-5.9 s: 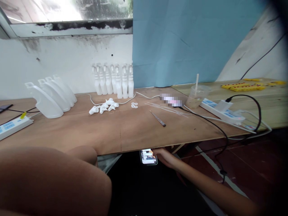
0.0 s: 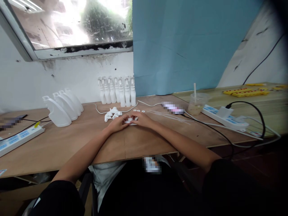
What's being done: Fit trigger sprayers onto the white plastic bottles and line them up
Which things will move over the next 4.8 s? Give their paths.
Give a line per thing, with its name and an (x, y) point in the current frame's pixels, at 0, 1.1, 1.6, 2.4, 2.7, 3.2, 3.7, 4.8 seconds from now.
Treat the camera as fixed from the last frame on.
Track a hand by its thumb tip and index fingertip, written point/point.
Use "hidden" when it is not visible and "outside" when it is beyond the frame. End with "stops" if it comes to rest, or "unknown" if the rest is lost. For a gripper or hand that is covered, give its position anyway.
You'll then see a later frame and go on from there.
thin translucent dip tube: hidden hidden hidden hidden (152, 112) (166, 91) (144, 96) (133, 103)
right hand: (130, 122)/(130, 119) (158, 164)/(152, 168) (159, 166)/(149, 167) (156, 113)/(155, 114) (157, 113)/(156, 114) (165, 83)/(164, 80) (131, 114)/(132, 114) (132, 117)/(135, 118)

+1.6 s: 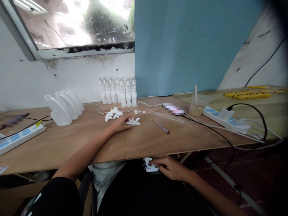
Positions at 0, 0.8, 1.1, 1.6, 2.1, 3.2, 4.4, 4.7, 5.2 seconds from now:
white trigger sprayer: (134, 122) (134, 122) (134, 122) (135, 123) (135, 123) (135, 123) (136, 110) (144, 101) (156, 95)
white plastic bottle: (60, 113) (60, 113) (60, 113) (60, 113) (60, 113) (60, 113) (60, 113) (59, 111) (75, 99)
thin translucent dip tube: hidden hidden (152, 113) (167, 92) (145, 97) (134, 104) (131, 104) (130, 104) (140, 93)
left hand: (130, 126)/(132, 120) (129, 126)/(131, 120) (129, 125)/(131, 119) (131, 126)/(133, 119) (133, 126)/(134, 123) (133, 126)/(132, 124) (106, 103)/(103, 99) (70, 108)/(45, 111) (83, 109)/(63, 98)
right hand: (159, 167)/(149, 168) (157, 114)/(156, 115) (157, 114)/(157, 115) (166, 84)/(165, 81) (132, 114)/(133, 114) (132, 117)/(135, 119) (136, 113)/(136, 109) (145, 102)/(145, 100) (160, 92)/(157, 93)

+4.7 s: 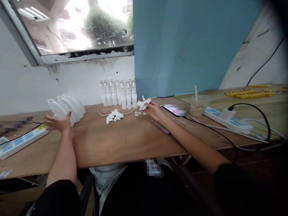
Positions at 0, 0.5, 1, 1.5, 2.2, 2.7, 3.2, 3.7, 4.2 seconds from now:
white trigger sprayer: (144, 103) (156, 96) (161, 97) (157, 99) (146, 105) stops
white plastic bottle: (60, 114) (76, 103) (99, 109) (109, 111) (122, 114) stops
thin translucent dip tube: (130, 106) (140, 95) (142, 98) (138, 102) hidden hidden hidden hidden hidden
left hand: (71, 111)/(47, 115) (84, 112)/(65, 101) (98, 117)/(93, 103) (106, 117)/(106, 105) (118, 122)/(118, 108) stops
right hand: (145, 104)/(145, 102) (159, 93)/(156, 94) (163, 93)/(163, 95) (157, 97)/(158, 98) (143, 111)/(145, 104) stops

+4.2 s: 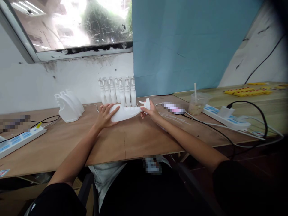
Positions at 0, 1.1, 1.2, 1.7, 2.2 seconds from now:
white trigger sprayer: (146, 104) (147, 103) (147, 103) (154, 101) (155, 96)
white plastic bottle: (122, 113) (122, 113) (122, 112) (128, 116) (132, 124)
left hand: (118, 121)/(118, 107) (118, 120)/(119, 106) (118, 120)/(119, 106) (127, 125)/(125, 107) (128, 119)/(132, 114)
right hand: (141, 107)/(145, 103) (143, 104)/(145, 103) (143, 105)/(145, 103) (142, 107)/(142, 102) (146, 105)/(142, 96)

